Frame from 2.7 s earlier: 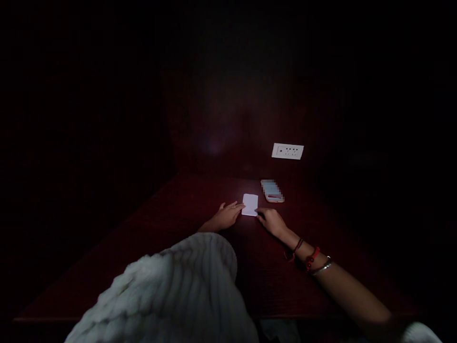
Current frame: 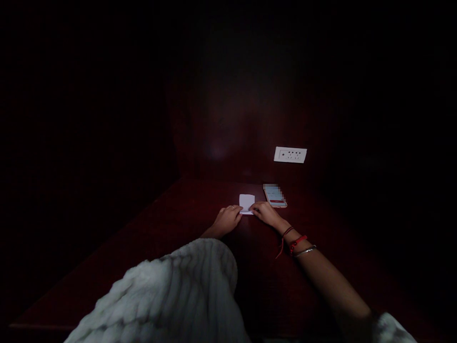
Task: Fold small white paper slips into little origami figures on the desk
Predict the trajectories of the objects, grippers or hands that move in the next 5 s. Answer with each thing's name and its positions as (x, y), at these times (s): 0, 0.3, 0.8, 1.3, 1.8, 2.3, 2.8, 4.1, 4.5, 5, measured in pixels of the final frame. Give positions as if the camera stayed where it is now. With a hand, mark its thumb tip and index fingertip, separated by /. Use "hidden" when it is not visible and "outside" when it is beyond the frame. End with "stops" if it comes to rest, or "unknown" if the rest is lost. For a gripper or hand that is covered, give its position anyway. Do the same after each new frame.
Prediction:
white paper slip: (247, 203) (244, 201) (263, 226) (255, 240) (253, 240) (253, 227) (253, 228) (260, 221) (267, 221) (268, 223)
stack of white paper slips: (246, 212) (244, 209) (245, 201) stops
left hand: (241, 214)/(244, 210) (241, 214)/(242, 206) (253, 222)/(256, 208) (251, 232)/(254, 220) (250, 227)/(257, 227) (253, 186)/(259, 184) (275, 331)/(282, 324) (250, 218)/(256, 214) (252, 219)/(257, 210) (257, 229)/(263, 225)
right hand: (253, 211)/(249, 212) (251, 208)/(250, 210) (278, 213)/(277, 210) (265, 225)/(263, 219) (264, 226)/(259, 221) (268, 220)/(266, 219) (267, 219)/(265, 219) (273, 224)/(268, 215) (278, 223)/(275, 220) (273, 227)/(272, 213)

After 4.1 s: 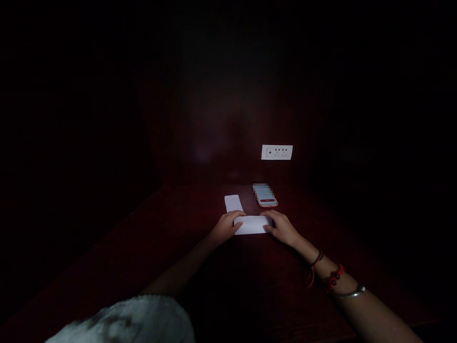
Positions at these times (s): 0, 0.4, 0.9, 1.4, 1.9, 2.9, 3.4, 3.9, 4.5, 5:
white paper slip: (252, 225) (260, 223) (262, 225) (266, 233) (267, 237) stops
left hand: (242, 223)/(247, 217) (244, 223)/(248, 213) (250, 234)/(256, 229) (252, 242)/(261, 235) (248, 237)/(255, 229) stops
right hand: (267, 226)/(260, 217) (271, 224)/(268, 221) (267, 229)/(264, 214) (269, 228)/(261, 216) (269, 228)/(256, 223) (272, 231)/(256, 227) stops

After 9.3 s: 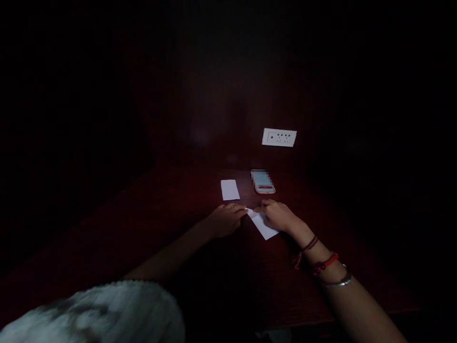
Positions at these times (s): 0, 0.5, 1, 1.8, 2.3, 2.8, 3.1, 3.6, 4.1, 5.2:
left hand: (240, 221)/(250, 211) (239, 220)/(249, 211) (240, 220)/(249, 212) (244, 220)/(252, 212) (246, 211)/(248, 211) (248, 213)/(250, 212) (247, 214)/(250, 214) (241, 211)/(242, 212) (245, 213)/(247, 214) (246, 227)/(255, 226)
right hand: (267, 216)/(253, 210) (273, 214)/(261, 215) (275, 212)/(268, 215) (265, 215)/(264, 215) (259, 212)/(257, 210) (257, 211)/(255, 212) (259, 213)/(257, 214) (270, 207)/(268, 208) (259, 210)/(257, 211) (263, 215)/(259, 210)

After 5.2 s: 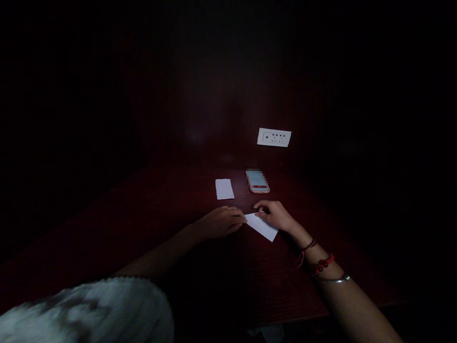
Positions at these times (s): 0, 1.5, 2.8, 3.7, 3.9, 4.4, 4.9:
white paper slip: (263, 226) (246, 219) (245, 221) (248, 220) stops
left hand: (241, 225)/(250, 224) (240, 221)/(247, 217) stops
right hand: (258, 213)/(254, 209) (259, 216)/(252, 215) (259, 223)/(251, 224) (265, 214)/(250, 213) (265, 215)/(251, 215) (262, 214)/(256, 217) (274, 219)/(265, 221)

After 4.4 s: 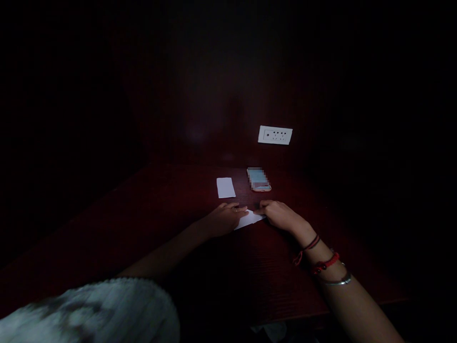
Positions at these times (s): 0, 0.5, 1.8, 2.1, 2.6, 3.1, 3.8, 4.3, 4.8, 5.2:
white paper slip: (249, 218) (250, 218) (250, 224) (249, 225) (249, 227) (248, 225) (236, 205) (248, 225) (243, 212) (249, 219)
left hand: (239, 220)/(251, 213) (238, 221)/(250, 214) (245, 225)/(251, 217) (244, 215)/(246, 211) (246, 213)/(249, 216) (245, 211)/(247, 215) (229, 196)/(230, 200) (247, 211)/(250, 214) (237, 201)/(239, 205) (245, 223)/(247, 224)
right hand: (263, 213)/(257, 215) (275, 217)/(267, 220) (259, 221)/(258, 219) (257, 219)/(257, 218) (255, 215)/(252, 216) (256, 216)/(255, 218) (272, 204)/(271, 207) (255, 213)/(252, 214) (266, 209)/(265, 211) (265, 204)/(263, 206)

